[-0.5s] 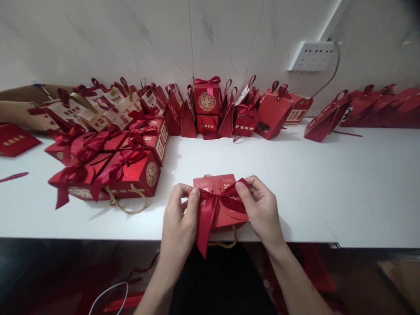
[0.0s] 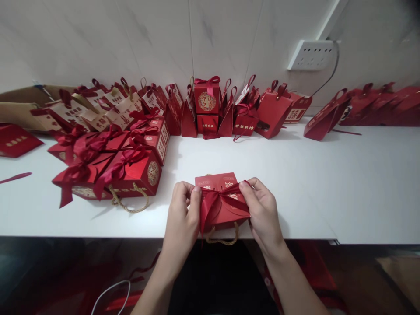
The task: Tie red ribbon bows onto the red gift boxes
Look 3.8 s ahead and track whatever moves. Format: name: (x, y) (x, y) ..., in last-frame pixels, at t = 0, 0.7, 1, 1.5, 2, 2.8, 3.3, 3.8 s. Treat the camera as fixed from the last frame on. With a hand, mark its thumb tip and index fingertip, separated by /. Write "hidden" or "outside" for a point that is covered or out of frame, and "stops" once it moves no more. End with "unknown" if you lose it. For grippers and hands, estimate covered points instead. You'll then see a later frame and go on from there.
red gift box with ribbon bow: (220, 202) (221, 203) (222, 202) (223, 203) (223, 202) (224, 206) (274, 243) (328, 291)
left hand: (198, 186)/(197, 200) (203, 182)/(200, 194) (218, 189)/(206, 176) (221, 189)/(210, 177) (222, 191)/(210, 177) (204, 186)/(199, 191) (248, 245)/(250, 251) (275, 310)/outside
right hand: (241, 182)/(243, 191) (225, 232)/(210, 227) (216, 249)/(204, 233) (238, 179)/(243, 189) (248, 179)/(248, 189) (229, 235)/(244, 175) (255, 262)/(347, 233) outside/(405, 258)

